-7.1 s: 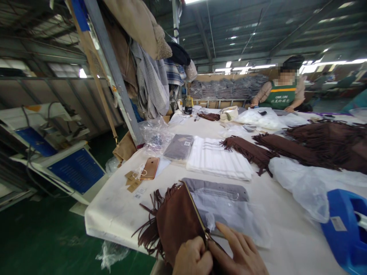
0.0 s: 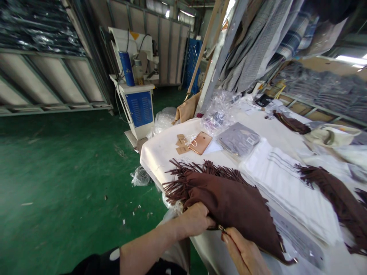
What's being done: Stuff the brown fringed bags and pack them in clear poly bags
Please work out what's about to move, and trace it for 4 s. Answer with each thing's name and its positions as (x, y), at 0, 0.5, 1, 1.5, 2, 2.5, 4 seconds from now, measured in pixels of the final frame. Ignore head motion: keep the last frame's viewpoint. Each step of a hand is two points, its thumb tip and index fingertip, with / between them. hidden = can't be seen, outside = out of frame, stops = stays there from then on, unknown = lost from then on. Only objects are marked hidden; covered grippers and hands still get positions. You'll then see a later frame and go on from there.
brown fringed bag: (229, 206) (229, 206) (229, 206) (233, 202) (239, 198) (231, 198) (232, 192)
left hand: (215, 223)/(225, 216) (202, 225)/(206, 227) unknown
right hand: (223, 235)/(222, 246) (226, 236)/(223, 244) (231, 236)/(227, 241) (254, 232)/(250, 240) (260, 226)/(261, 246) (269, 225)/(272, 247) (277, 218)/(269, 232)

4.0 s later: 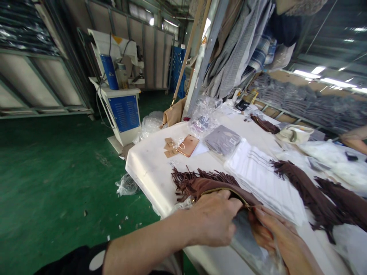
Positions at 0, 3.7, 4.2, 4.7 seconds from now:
gray item in clear poly bag: (247, 237) (247, 237) (247, 237) (259, 239)
right hand: (253, 206)/(248, 220) outside unknown

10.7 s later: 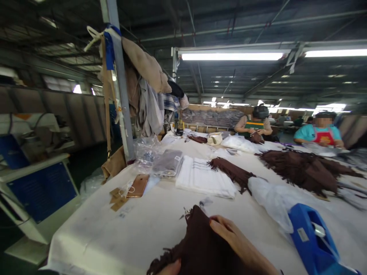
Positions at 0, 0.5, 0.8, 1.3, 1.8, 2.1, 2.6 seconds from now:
brown fringed bag: (198, 251) (209, 218) (222, 211) (204, 257) (213, 263) outside outside
right hand: (211, 222)/(206, 225) (228, 217)/(223, 214) (234, 211)/(230, 208) outside/(216, 272) outside/(229, 267) outside outside

